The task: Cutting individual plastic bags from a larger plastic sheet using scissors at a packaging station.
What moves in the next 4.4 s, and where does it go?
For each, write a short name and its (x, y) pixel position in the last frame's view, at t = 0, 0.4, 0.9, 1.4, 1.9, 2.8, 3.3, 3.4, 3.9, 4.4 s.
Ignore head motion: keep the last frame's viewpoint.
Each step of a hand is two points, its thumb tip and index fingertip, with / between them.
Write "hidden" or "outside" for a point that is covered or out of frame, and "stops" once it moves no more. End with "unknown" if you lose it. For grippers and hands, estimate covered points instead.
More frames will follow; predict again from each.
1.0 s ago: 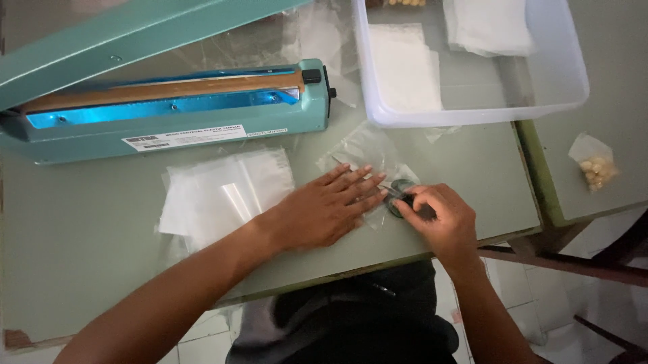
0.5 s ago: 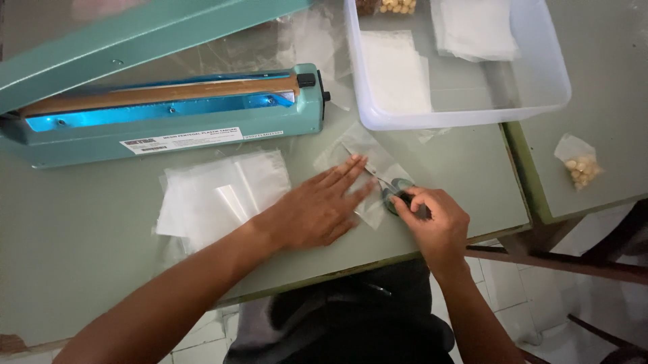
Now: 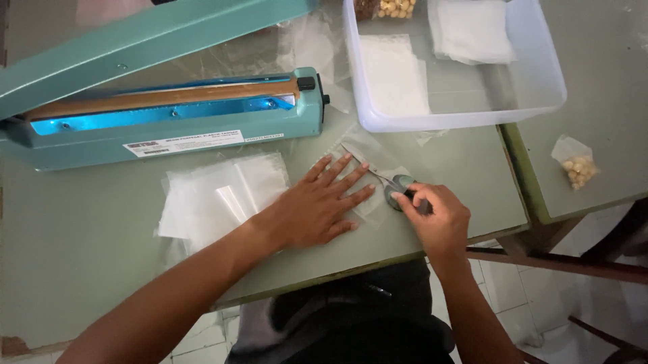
green-handled scissors: (388, 182) (394, 177) (386, 172) (378, 173) (380, 185) (379, 181) (414, 181) (435, 184) (446, 196) (446, 196)
clear plastic bag: (360, 172) (360, 176) (365, 174) (361, 174) (361, 174) (363, 172) (359, 181) (357, 182) (367, 182) outside
left hand: (357, 226)/(378, 188) (357, 227)/(377, 189) (356, 227)/(376, 192) (357, 229)/(374, 186) (355, 227)/(377, 186) (356, 228)/(381, 194) (358, 226)/(372, 184) (354, 219)/(367, 183) (352, 194)/(353, 181) (358, 204)/(345, 195)
right hand: (393, 194)/(417, 208) (395, 195)/(418, 210) (389, 185)/(411, 202) (390, 187)/(409, 201) (393, 195)/(415, 212) (391, 192)/(413, 208) (432, 190)/(441, 198) (457, 190)/(462, 198) (389, 224)/(423, 141) (517, 16)/outside

